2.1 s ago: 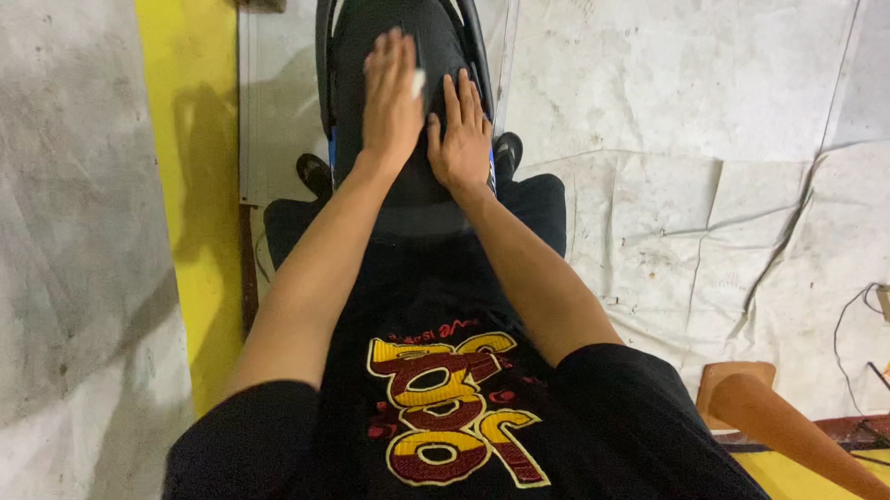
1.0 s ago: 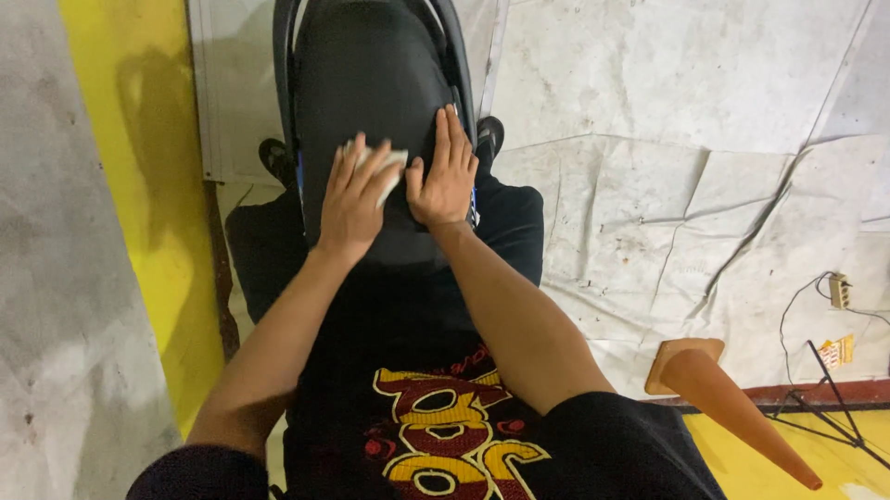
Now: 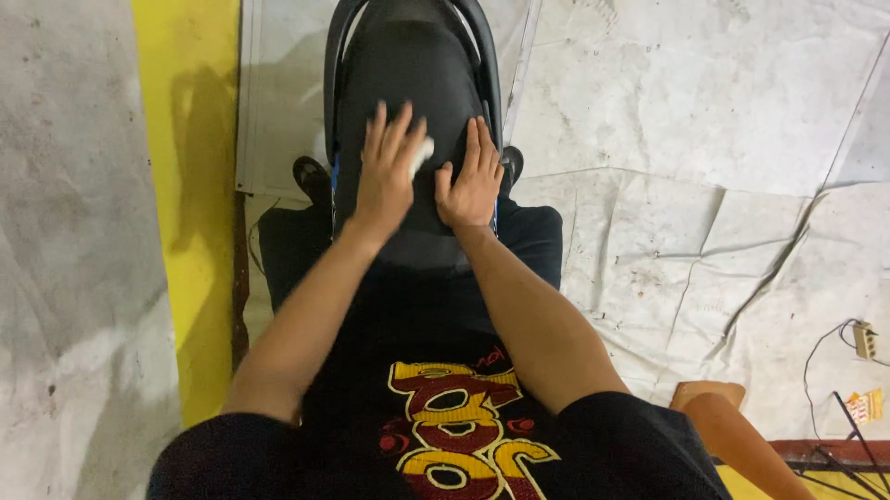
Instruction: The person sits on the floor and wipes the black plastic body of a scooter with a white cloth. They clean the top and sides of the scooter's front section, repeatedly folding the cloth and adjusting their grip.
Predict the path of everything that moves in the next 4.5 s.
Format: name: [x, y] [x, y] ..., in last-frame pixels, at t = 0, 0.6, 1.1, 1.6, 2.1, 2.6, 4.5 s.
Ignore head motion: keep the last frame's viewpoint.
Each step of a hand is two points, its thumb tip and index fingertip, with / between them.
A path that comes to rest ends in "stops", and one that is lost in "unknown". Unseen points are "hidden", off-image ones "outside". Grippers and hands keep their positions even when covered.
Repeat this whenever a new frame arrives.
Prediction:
white cloth: [420, 153] [424, 142] [426, 22] [400, 158] [426, 79] [402, 214] [343, 46]
left hand: [407, 154]/[423, 120] [433, 169]/[441, 137] [412, 39]/outside [413, 195]/[427, 170] [413, 89]/[423, 58] [403, 240]/[413, 214] [355, 132]/[313, 117]
right hand: [446, 164]/[476, 116] [445, 165]/[476, 119] [448, 160]/[477, 112] [443, 165]/[473, 117] [447, 173]/[474, 128] [446, 189]/[469, 150] [351, 65]/[336, 26]

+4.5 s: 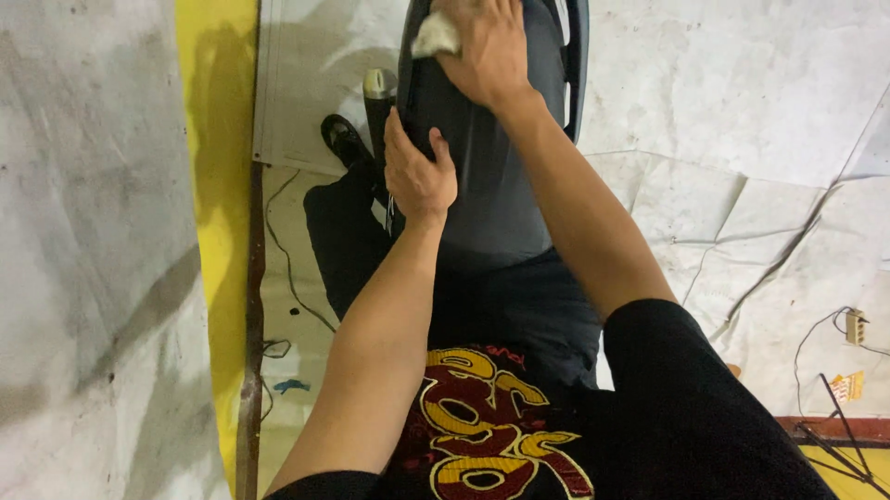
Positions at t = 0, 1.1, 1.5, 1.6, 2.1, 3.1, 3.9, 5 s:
white cloth: [438, 36] [605, 195] [538, 172] [538, 151] [471, 53] [543, 166] [544, 154] [526, 142]
left hand: [435, 127]/[390, 108] [439, 138]/[396, 120] [441, 141]/[397, 123] [441, 143]/[397, 125] stops
right hand: [442, 56]/[436, 14] [580, 224]/[595, 202] [544, 179]/[532, 162] [549, 157]/[536, 141] [493, 48]/[479, 22] [556, 164]/[553, 147] [482, 194]/[526, 144] [508, 152]/[530, 118]

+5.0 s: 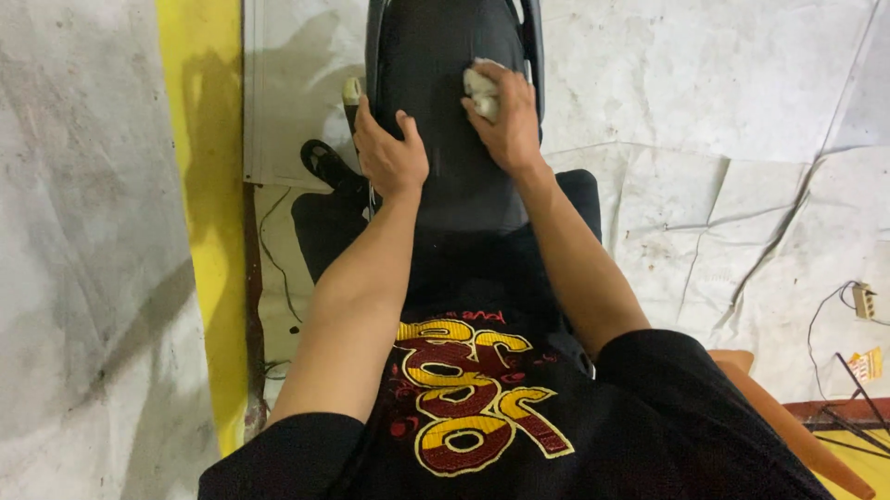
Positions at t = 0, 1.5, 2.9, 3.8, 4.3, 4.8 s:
white cloth: [483, 92] outside [542, 187] [496, 46] outside [479, 34]
right hand: [467, 104]/[483, 66] outside [553, 193]/[550, 163] [494, 66]/[509, 20] outside [482, 73]/[464, 45]

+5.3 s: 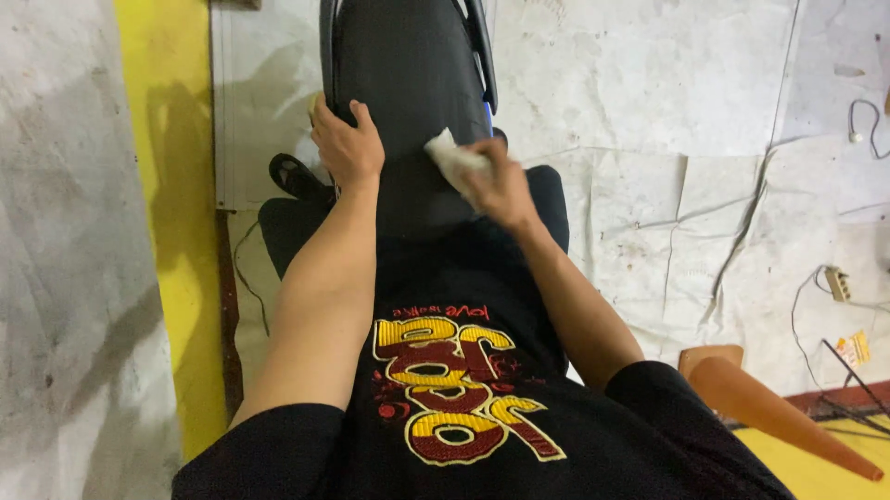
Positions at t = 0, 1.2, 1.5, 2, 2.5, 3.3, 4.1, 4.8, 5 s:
white cloth: [458, 162] [390, 40] [371, 7] [409, 161] [407, 153] [370, 142] outside [352, 140] [358, 165]
left hand: [356, 101]/[319, 94] [347, 79]/[319, 80] [346, 84]/[319, 82] [343, 94]/[321, 100] [389, 144]/[387, 117] [384, 167]/[369, 124] [389, 8]/outside [354, 175]/[352, 144] [364, 192]/[354, 164]
right hand: [464, 173]/[467, 150] outside [363, 46]/[352, 11] [412, 174]/[399, 158] [439, 143]/[413, 118] [425, 92]/[440, 44] [446, 67]/[446, 25] [452, 70]/[450, 31] [455, 71]/[455, 34]

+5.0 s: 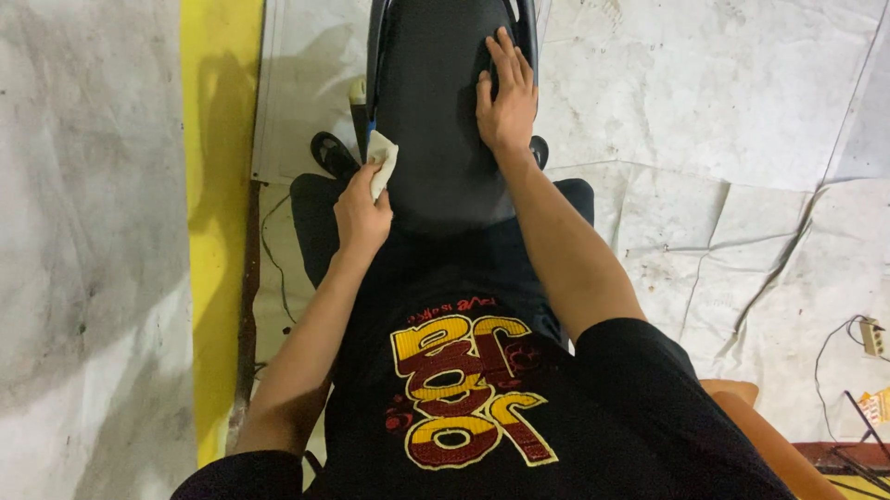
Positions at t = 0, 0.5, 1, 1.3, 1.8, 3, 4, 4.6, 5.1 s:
white cloth: [381, 160] [423, 153] [524, 128] [514, 111] [498, 2] hidden [505, 171] [394, 166] [399, 155]
left hand: [384, 187]/[377, 159] [433, 172]/[418, 140] [428, 114]/[403, 79] [429, 100]/[400, 63] [432, 98]/[405, 55] [428, 111]/[405, 66] [421, 137]/[403, 112] [362, 154]/[380, 137] [396, 143]/[347, 132]
right hand: [486, 75]/[490, 39] [474, 151]/[469, 125] [516, 139]/[540, 118] [507, 122]/[520, 101] [497, 10]/outside unknown

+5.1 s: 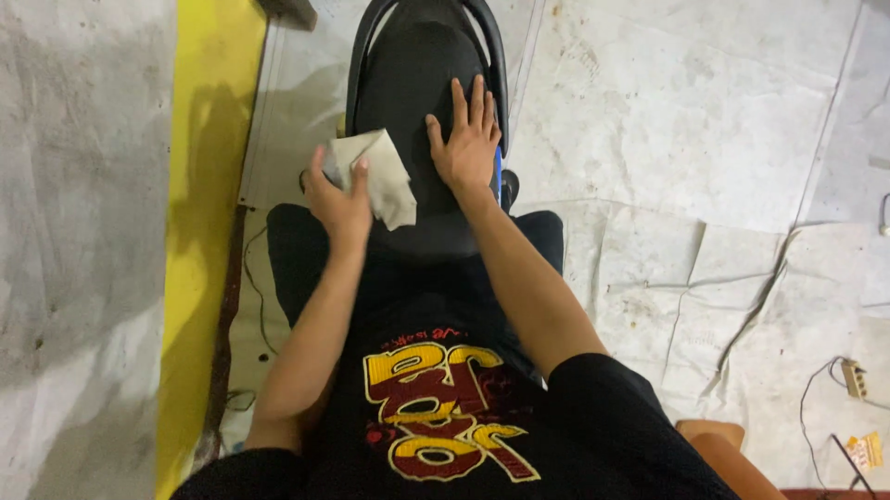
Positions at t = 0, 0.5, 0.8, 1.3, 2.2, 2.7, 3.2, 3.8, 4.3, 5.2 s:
white cloth: [375, 175] [370, 143] [377, 73] [436, 28] [393, 217] [492, 179] [475, 159] [455, 29] [400, 43] [517, 200]
left hand: [372, 164]/[325, 152] [400, 160]/[380, 118] [398, 101]/[390, 50] [457, 47]/[468, 17] [368, 204]/[387, 185] [387, 149]/[405, 141] [406, 122]/[369, 109] [410, 109]/[371, 94] [410, 112]/[371, 93] [404, 122]/[371, 108]
right hand: [430, 119]/[457, 79] [432, 111]/[456, 70] [433, 107]/[457, 66] [445, 114]/[462, 73] [460, 194]/[471, 167] [500, 180]/[515, 139] [457, 163]/[491, 130] [449, 19]/outside [407, 79]/[383, 39] [522, 180]/[528, 165]

